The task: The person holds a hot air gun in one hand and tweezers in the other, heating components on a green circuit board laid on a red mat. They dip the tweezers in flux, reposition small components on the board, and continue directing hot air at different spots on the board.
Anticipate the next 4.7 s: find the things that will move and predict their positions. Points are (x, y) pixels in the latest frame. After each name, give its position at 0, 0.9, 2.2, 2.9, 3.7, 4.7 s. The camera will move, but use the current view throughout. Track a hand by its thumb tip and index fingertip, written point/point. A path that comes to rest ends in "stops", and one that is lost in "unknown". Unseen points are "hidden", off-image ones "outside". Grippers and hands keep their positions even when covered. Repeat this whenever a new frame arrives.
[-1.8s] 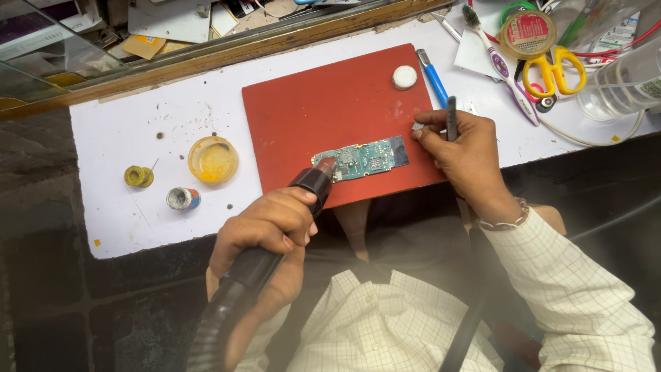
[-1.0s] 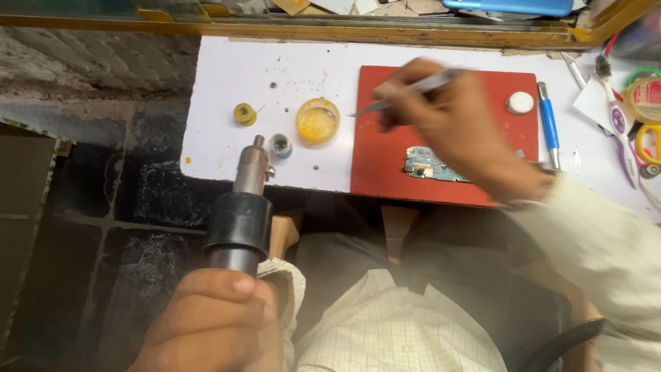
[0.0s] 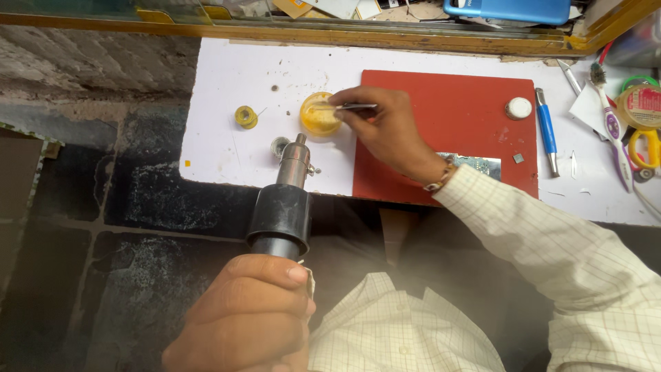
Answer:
black hot air gun: (278, 236) (304, 222) (341, 208) (341, 208) (340, 211) (301, 223)
metal tweezers: (347, 107) (353, 129) (569, 174) (563, 178) (569, 176) (383, 88)
left hand: (329, 302)/(288, 353) (331, 345)/(302, 344) (324, 297)/(298, 308) (343, 293)/(306, 304) (343, 293)/(313, 311) (329, 294)/(282, 343)
right hand: (339, 113)/(333, 101) (350, 136)/(340, 126) (553, 175)/(553, 159) (549, 180)/(550, 166) (557, 178)/(558, 164) (382, 80)/(390, 82)

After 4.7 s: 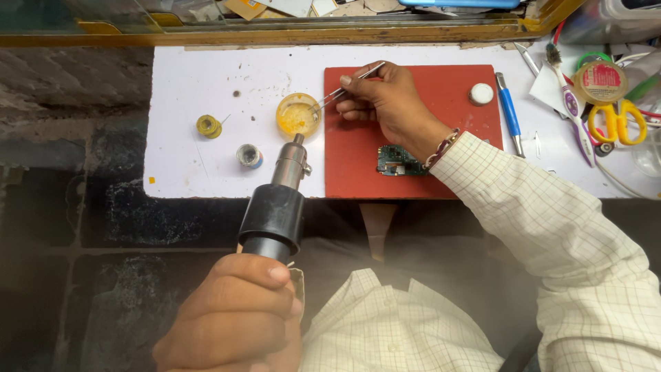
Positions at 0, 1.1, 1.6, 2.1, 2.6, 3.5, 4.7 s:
black hot air gun: (268, 234) (281, 228) (279, 227) (279, 227) (323, 201) (350, 195) (350, 191)
metal tweezers: (350, 84) (360, 81) (325, 91) (369, 65) (622, 103) (504, 149) (512, 142)
left hand: (303, 303)/(257, 359) (309, 297)/(265, 342) (283, 305)/(263, 349) (282, 324)/(257, 356) (339, 290)/(294, 291) (341, 299)/(326, 281) (345, 291)/(319, 271)
right hand: (348, 76)/(357, 78) (359, 82)/(363, 64) (322, 104)/(314, 81) (358, 75)/(368, 55) outside/(622, 92) (493, 154)/(486, 139) (501, 145)/(491, 139)

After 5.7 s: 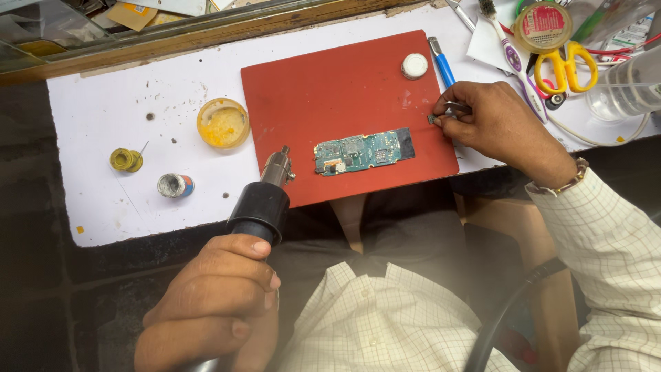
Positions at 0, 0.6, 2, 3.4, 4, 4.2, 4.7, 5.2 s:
metal tweezers: (454, 110) (455, 107) (454, 113) (445, 146) (458, 113) stops
small square chip: (432, 119) (431, 120) (428, 127) (414, 137) (428, 122) (430, 122) (431, 125) (426, 131)
left hand: (258, 342)/(225, 327) (264, 336)/(226, 324) (249, 337)/(230, 319) (234, 347)/(225, 327) (243, 350)/(228, 331) (250, 343)/(233, 326) (255, 339)/(237, 324) (263, 333)/(243, 324)
right hand: (447, 120)/(442, 110) (444, 123)/(442, 116) (440, 131)/(441, 123) (426, 139)/(427, 135) (437, 122)/(433, 116) (439, 120)/(432, 114) (439, 125)/(432, 118) (444, 128)/(427, 123)

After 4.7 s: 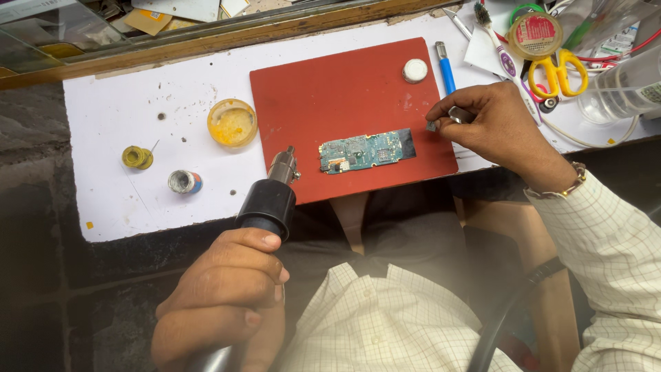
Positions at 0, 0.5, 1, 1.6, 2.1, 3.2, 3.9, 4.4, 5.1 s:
black hot air gun: (263, 221) (264, 222) (262, 223) (263, 222) (282, 216) (290, 211) stops
metal tweezers: (458, 115) (459, 115) (453, 119) (459, 111) (465, 128) (459, 127) stops
small square chip: (432, 126) (426, 133) (424, 127) (432, 122) (435, 109) (437, 103) (433, 103) (432, 103) (427, 106)
left hand: (265, 329)/(247, 316) (272, 324)/(253, 316) (272, 336)/(246, 319) (275, 329)/(247, 319) (311, 272)/(276, 289) (322, 264)/(279, 287) (319, 260)/(277, 284) (320, 267)/(281, 289) (319, 271)/(276, 289)
right hand: (440, 127)/(433, 120) (445, 129)/(427, 124) (438, 125)/(429, 119) (439, 119)/(429, 106) (438, 112)/(428, 101) (431, 107)/(433, 99) (429, 110)/(429, 98) (427, 110)/(429, 98) (424, 110)/(423, 98)

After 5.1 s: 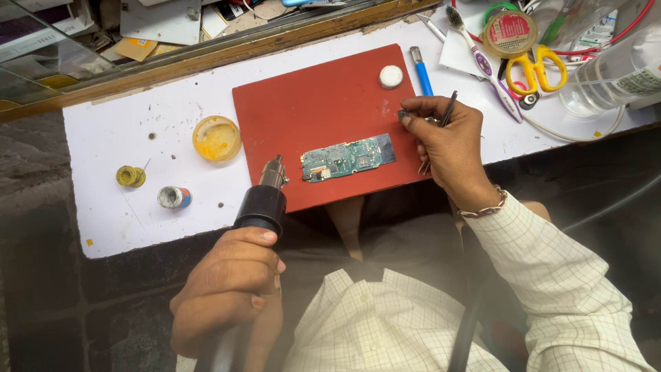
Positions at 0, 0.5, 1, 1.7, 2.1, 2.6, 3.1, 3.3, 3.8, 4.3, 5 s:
black hot air gun: (257, 226) (256, 227) (255, 230) (248, 234) (233, 246) (223, 250) (255, 233) (253, 229) stops
metal tweezers: (439, 132) (440, 134) (440, 139) (373, 135) (337, 133) (377, 138) (421, 143) (377, 161) (369, 162) (364, 162) (363, 141)
small square chip: (402, 115) (401, 121) (398, 133) (380, 149) (367, 154) (351, 161) (335, 167) (335, 167) (338, 167) (336, 169) (342, 164)
left hand: (289, 282)/(247, 301) (290, 281)/(247, 301) (287, 279)/(244, 306) (285, 280)/(248, 306) (264, 316)/(245, 329) (259, 326)/(239, 340) (295, 301)/(269, 309) (294, 298)/(268, 310) (289, 289)/(273, 293) (292, 286)/(273, 293) (207, 325)/(267, 226)
right hand: (406, 117)/(405, 105) (405, 121)/(407, 111) (408, 133)/(403, 125) (393, 145)/(388, 140) (354, 150)/(359, 146) (363, 113)/(360, 122) (419, 100)/(405, 134) (368, 171)/(368, 157) (362, 169)/(356, 161) (361, 171)/(356, 159) (358, 156)/(358, 140)

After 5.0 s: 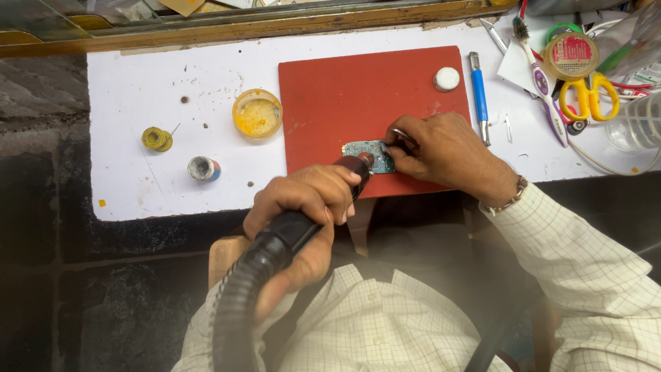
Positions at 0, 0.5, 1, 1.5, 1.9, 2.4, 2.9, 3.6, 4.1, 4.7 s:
black hot air gun: (311, 212) (313, 195) (320, 200) (312, 183) (313, 191) (308, 182) (301, 165) (292, 162) (292, 163) (297, 171)
metal tweezers: (401, 138) (409, 133) (430, 142) (400, 158) (398, 159) (425, 149) (414, 167) (404, 168) (402, 167) (631, 219)
small square chip: (380, 158) (380, 158) (380, 158) (380, 158) (380, 158) (380, 158) (377, 152) (369, 143) (366, 137) (367, 107)
left hand: (253, 311)/(316, 212) (252, 287)/(316, 195) (263, 300)/(326, 205) (298, 205)/(310, 204) (323, 190)/(322, 206) (296, 198)/(317, 203) (308, 178)/(305, 197) (290, 176)/(307, 200) (292, 175)/(309, 199) (291, 183)/(306, 200)
right hand: (393, 153)/(395, 137) (400, 151)/(402, 135) (414, 157)/(417, 141) (392, 168)/(394, 154) (390, 168)/(394, 155) (412, 158)/(420, 146) (404, 174)/(406, 163) (395, 174)/(397, 161) (393, 174)/(396, 161) (617, 203)/(601, 189)

